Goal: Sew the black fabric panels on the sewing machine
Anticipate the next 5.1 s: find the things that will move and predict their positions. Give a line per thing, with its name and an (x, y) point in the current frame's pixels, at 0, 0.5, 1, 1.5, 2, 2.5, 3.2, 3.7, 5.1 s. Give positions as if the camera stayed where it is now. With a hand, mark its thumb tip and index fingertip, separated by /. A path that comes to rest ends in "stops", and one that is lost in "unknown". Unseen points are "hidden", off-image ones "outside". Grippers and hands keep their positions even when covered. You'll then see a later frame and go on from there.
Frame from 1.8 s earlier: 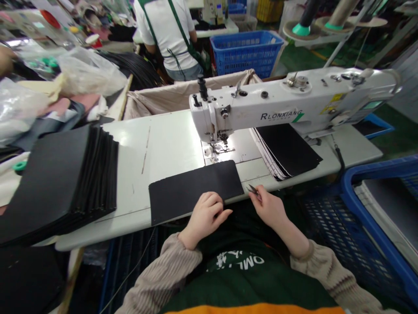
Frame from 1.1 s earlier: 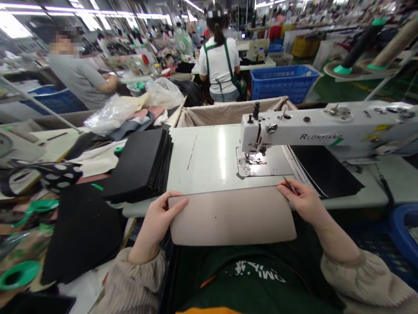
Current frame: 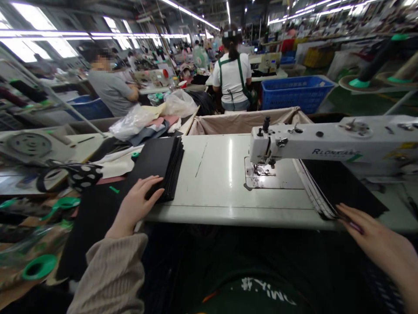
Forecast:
black fabric panel: (334, 180) (327, 176) (234, 219) (234, 208) (245, 208) (244, 207) (244, 209) (245, 207) (242, 183)
thread snips: (323, 208) (334, 221) (259, 185) stops
left hand: (163, 190)/(164, 179) (251, 190)/(254, 185) (228, 204)/(227, 189) (246, 198)/(246, 182) (257, 193)/(257, 178) (256, 194)/(257, 178) unknown

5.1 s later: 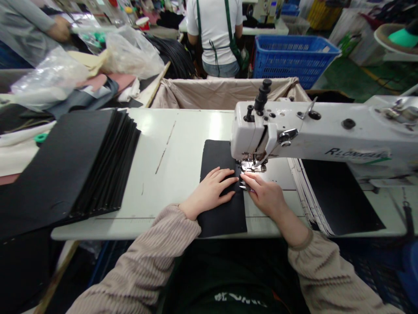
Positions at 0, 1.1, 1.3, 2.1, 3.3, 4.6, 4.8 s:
black fabric panel: (221, 183) (221, 153) (220, 148) (220, 136) (222, 137) (203, 214) (210, 212)
thread snips: (245, 187) (245, 186) (246, 187) (249, 187) (247, 185) (307, 257) (307, 262)
left hand: (233, 192)/(240, 180) (230, 186)/(238, 177) (231, 185)/(237, 176) (233, 183)/(235, 167) (230, 171)/(233, 161) (215, 239)/(222, 223) (216, 242)/(225, 229)
right hand: (250, 188)/(242, 175) (251, 188)/(242, 175) (251, 188)/(242, 175) (251, 189)/(243, 175) (252, 188)/(244, 176) (301, 250)/(290, 234) (301, 257)/(291, 241)

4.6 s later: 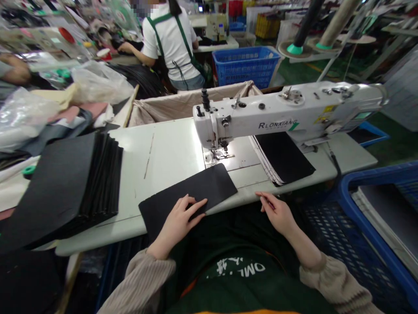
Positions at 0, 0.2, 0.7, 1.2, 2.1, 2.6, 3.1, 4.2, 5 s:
black fabric panel: (189, 197) (193, 195) (198, 192) (199, 193) (203, 211) outside (58, 185) stops
black fabric panel: (283, 154) (283, 154) (283, 154) (283, 154) (283, 154) (283, 154) (281, 154) (195, 210) (209, 198)
thread snips: (268, 203) (270, 207) (260, 204) (253, 196) (247, 174) (278, 181) (297, 184) (214, 171) (220, 171)
left hand: (202, 213)/(206, 200) (204, 215)/(209, 204) (244, 198)/(245, 199) (234, 207)/(231, 210) (141, 213)/(142, 212) unknown
right hand: (263, 199)/(257, 193) (265, 205)/(259, 199) (258, 206)/(258, 206) (251, 200)/(254, 202) (239, 182)/(240, 182) (269, 179)/(264, 167) (290, 183)/(284, 175) (217, 170)/(208, 161) (223, 172)/(215, 162)

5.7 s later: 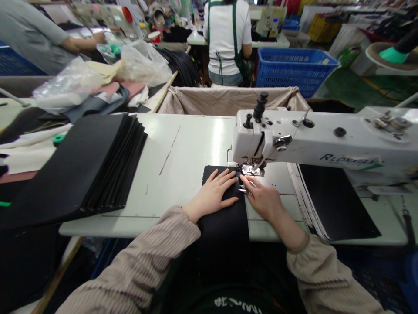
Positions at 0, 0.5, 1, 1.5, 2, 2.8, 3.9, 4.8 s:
black fabric panel: (225, 216) (223, 214) (221, 198) (222, 182) (223, 169) (222, 150) (224, 141) (222, 142)
left hand: (237, 199)/(240, 180) (235, 197)/(240, 182) (233, 194)/(239, 183) (231, 192)/(238, 183) (230, 190)/(238, 182) (231, 189)/(238, 180) (230, 180)/(238, 171) (229, 173)/(235, 164)

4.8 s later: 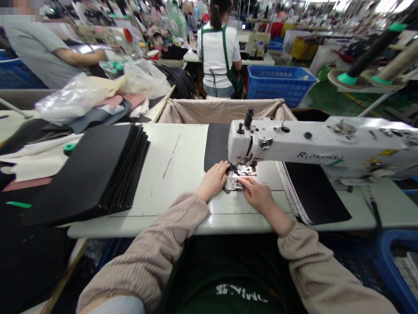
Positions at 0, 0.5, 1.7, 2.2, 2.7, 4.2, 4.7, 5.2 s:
black fabric panel: (219, 147) (190, 180) (214, 209) (214, 209) (214, 219) (91, 162) (90, 167) (89, 168)
thread snips: (242, 188) (245, 186) (262, 227) (275, 226) (275, 222) hidden (271, 180) (268, 174)
left hand: (226, 173)/(231, 166) (180, 205)/(185, 194) (255, 227)/(255, 228) (219, 253)/(211, 248) (163, 233)/(164, 227) (90, 192)/(100, 178) (112, 202)/(112, 196) (147, 218)/(149, 206)
right hand: (244, 189)/(239, 179) (247, 189)/(242, 179) (263, 231)/(265, 234) (269, 228)/(272, 222) (268, 223)/(263, 219) unknown

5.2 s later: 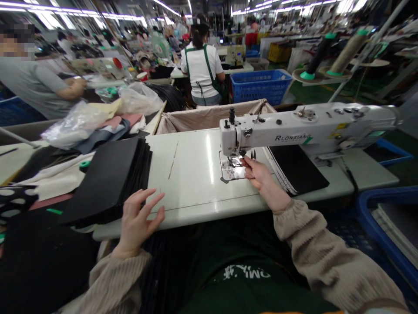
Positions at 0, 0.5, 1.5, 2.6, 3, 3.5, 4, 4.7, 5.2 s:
black fabric panel: (298, 167) (297, 166) (213, 218) (222, 202) (224, 201) (224, 202) (223, 200) (220, 190) (219, 178)
thread snips: (253, 157) (306, 193) (252, 157) (236, 176) stops
left hand: (161, 207)/(162, 195) (210, 204)/(217, 198) (203, 204)/(199, 195) (229, 187)/(229, 171) (232, 186)/(231, 170) unknown
right hand: (244, 153)/(241, 162) (307, 195)/(299, 184) (245, 154)/(241, 160) (239, 176)/(233, 168) stops

